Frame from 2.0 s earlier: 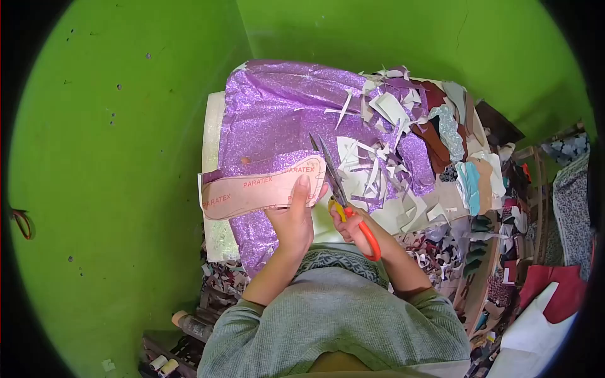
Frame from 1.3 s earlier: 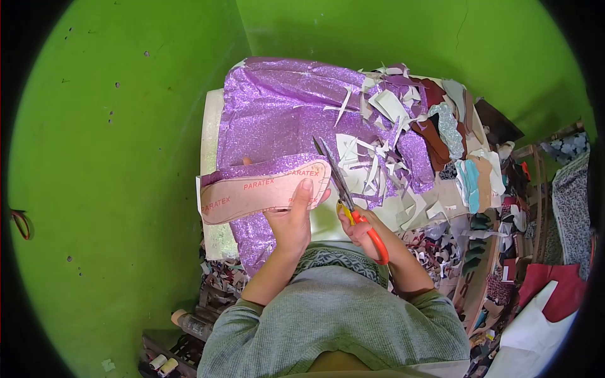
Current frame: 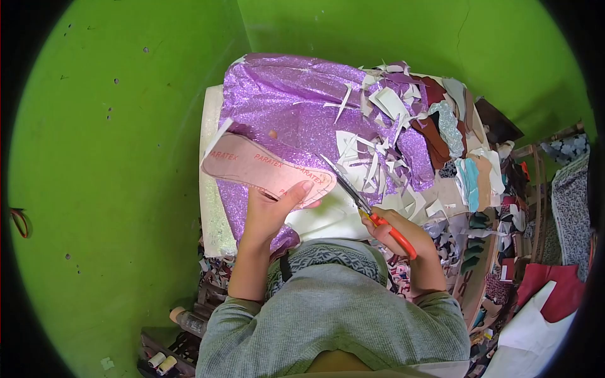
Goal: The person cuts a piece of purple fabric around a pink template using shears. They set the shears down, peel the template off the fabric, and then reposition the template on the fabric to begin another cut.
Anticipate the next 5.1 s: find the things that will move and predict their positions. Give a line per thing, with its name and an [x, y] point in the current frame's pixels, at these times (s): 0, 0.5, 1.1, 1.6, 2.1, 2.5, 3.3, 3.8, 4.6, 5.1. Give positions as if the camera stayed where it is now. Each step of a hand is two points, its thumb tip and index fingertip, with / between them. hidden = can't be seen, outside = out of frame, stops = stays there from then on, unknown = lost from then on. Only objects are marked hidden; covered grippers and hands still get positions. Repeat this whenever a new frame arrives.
orange and yellow handled shears: [368, 211] [371, 218] [366, 220] [364, 223] [363, 222] [361, 223] [361, 220] [356, 216] [357, 212] [352, 211]
pink insole template: [268, 172] [275, 167] [279, 170] [285, 173] [290, 175] [292, 177] [295, 174] [297, 172] [306, 171] [303, 168]
small purple glitter fabric piece: [274, 155] [284, 156] [291, 162] [297, 166] [302, 168] [305, 169] [307, 165] [309, 163] [317, 163] [316, 159]
left hand: [307, 183]/[297, 159] [307, 189]/[293, 148] [306, 196]/[298, 156] [309, 201]/[305, 168] [313, 206]/[310, 169] [313, 208]/[312, 178] unknown
right hand: [367, 226]/[370, 222] [371, 233]/[378, 232] [368, 237]/[375, 235] [366, 239]/[374, 238] [366, 239]/[372, 236] [367, 237]/[369, 238] [362, 233]/[368, 241] [355, 227]/[362, 241] [356, 224]/[359, 233] [350, 229]/[354, 233]

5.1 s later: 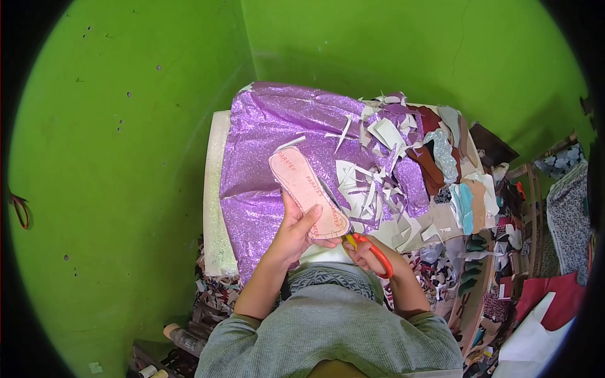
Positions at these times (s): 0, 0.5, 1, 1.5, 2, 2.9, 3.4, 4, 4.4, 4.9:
pink insole template: [307, 193] [306, 193] [309, 195] [315, 197] [308, 194] [313, 200] [315, 201] [318, 202] [322, 204] [324, 206]
small purple glitter fabric piece: [319, 185] [319, 184] [321, 188] [326, 189] [320, 186] [325, 192] [327, 193] [330, 195] [333, 197] [339, 199]
left hand: [319, 207]/[296, 177] [318, 208]/[295, 179] [321, 213]/[303, 182] [326, 216]/[307, 184] [319, 213]/[299, 179] [325, 217]/[305, 186] unknown
right hand: [348, 249]/[352, 253] [355, 239]/[350, 253] [354, 239]/[348, 255] [361, 235]/[348, 251] [364, 242]/[349, 255] [351, 238]/[343, 253] [350, 236]/[332, 242] [352, 237]/[345, 251] [354, 236]/[346, 249] [361, 237]/[345, 251]

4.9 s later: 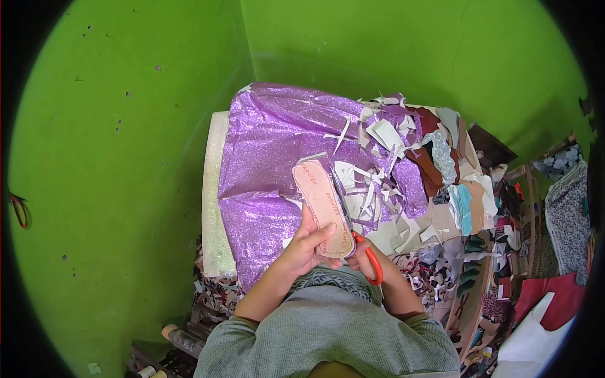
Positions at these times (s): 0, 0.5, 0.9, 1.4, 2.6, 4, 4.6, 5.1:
orange and yellow handled shears: [354, 232] [355, 231] [355, 230] [355, 229] [358, 225] [363, 227] [364, 228] [367, 223]
pink insole template: [323, 207] [325, 209] [327, 210] [327, 211] [332, 216] [322, 224] [318, 225] [326, 219]
small purple glitter fabric piece: [337, 200] [338, 202] [339, 203] [340, 204] [344, 210] [333, 228] [327, 233] [317, 197]
left hand: [332, 225]/[313, 193] [333, 227]/[313, 191] [333, 229]/[315, 191] [337, 230]/[320, 195] [336, 235]/[317, 197] [322, 247]/[318, 206] [317, 241]/[316, 203] [320, 215]/[324, 198]
right hand: [360, 238]/[343, 252] [357, 237]/[346, 250] [360, 237]/[348, 250] [365, 241]/[340, 247] [363, 238]/[351, 248] [361, 244]/[360, 247] [365, 241]/[363, 250] [364, 234]/[359, 240]

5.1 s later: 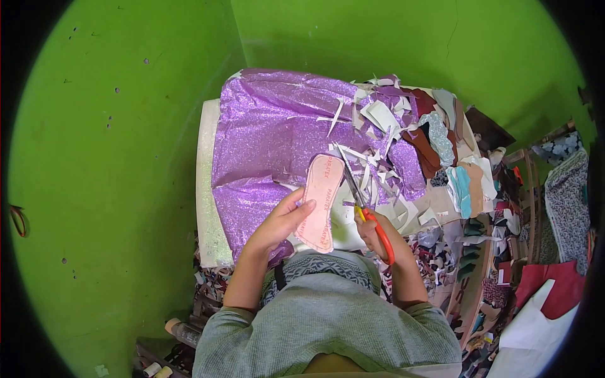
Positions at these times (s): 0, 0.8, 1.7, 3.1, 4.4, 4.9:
orange and yellow handled shears: [362, 206] [357, 205] [368, 212] [376, 220] [372, 218] [358, 194]
pink insole template: [320, 202] [318, 202] [311, 220] [304, 225] [304, 225] [307, 204]
small purple glitter fabric piece: [309, 180] [307, 180] [305, 192] [303, 197] [305, 198] [317, 208]
left hand: [313, 199]/[316, 181] [322, 187]/[318, 165] [322, 197]/[319, 168] [317, 207]/[322, 179] [319, 210]/[325, 183] [313, 190]/[311, 169]
right hand: [360, 217]/[355, 223] [360, 215]/[354, 223] [372, 228]/[368, 234] [375, 242]/[382, 237] [369, 234]/[378, 233] [347, 205]/[364, 204]

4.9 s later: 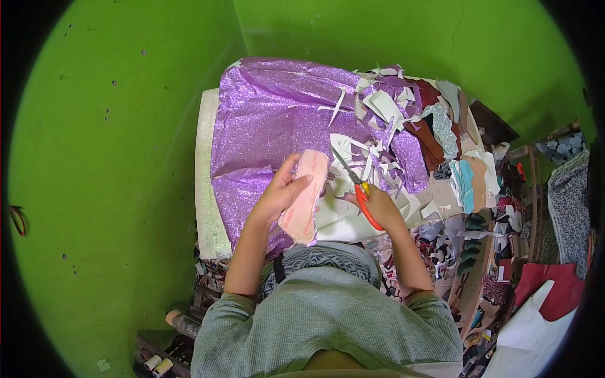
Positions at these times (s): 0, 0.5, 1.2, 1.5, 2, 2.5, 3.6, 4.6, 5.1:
orange and yellow handled shears: [359, 186] [339, 187] stops
pink insole template: [306, 196] [298, 177] [318, 178] [353, 181] stops
small purple glitter fabric piece: [317, 200] [304, 167] [343, 171] [345, 166] [325, 185] [342, 173] [384, 181] [416, 158] [413, 160]
left hand: [313, 182]/[311, 160] [285, 167]/[277, 157] [271, 173]/[259, 163] [296, 172]/[285, 156] [320, 186]/[320, 178] [332, 207]/[332, 193] [376, 194]/[379, 185] [417, 144]/[408, 144] [417, 152]/[404, 132]
right hand: [348, 197]/[365, 197] [339, 200]/[350, 185] [350, 165]/[349, 165] [354, 157]/[352, 153] [340, 169]/[337, 165] [359, 157]/[356, 152] [402, 167]/[399, 163] [427, 176]/[429, 160] [424, 182]/[426, 159]

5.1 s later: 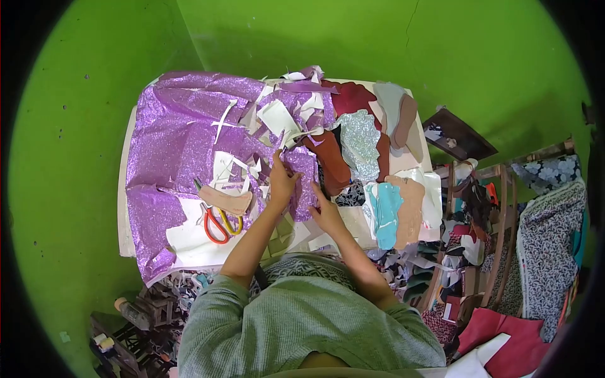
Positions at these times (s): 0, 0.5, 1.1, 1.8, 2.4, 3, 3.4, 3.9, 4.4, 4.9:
pink insole template: [226, 200] [226, 200] [226, 200] [217, 198] [196, 194] [139, 210] [139, 205] [141, 192] [141, 186] [135, 180]
left hand: [302, 175]/[283, 150] [301, 174]/[301, 166] [220, 210]/[211, 198] [139, 227]/[132, 219] [141, 223]/[141, 217] [134, 221]/[133, 214] [131, 215]/[132, 209] [126, 201]/[126, 200] [127, 195]/[128, 195] [122, 191]/[124, 188]
right hand: [310, 210]/[313, 183] [313, 208]/[313, 189] [289, 203]/[294, 186] [203, 207]/[202, 190] [179, 214]/[170, 207] [149, 204]/[144, 191] [149, 182]/[151, 176] [144, 149]/[146, 144] [142, 148]/[143, 141] [164, 210]/[179, 201]

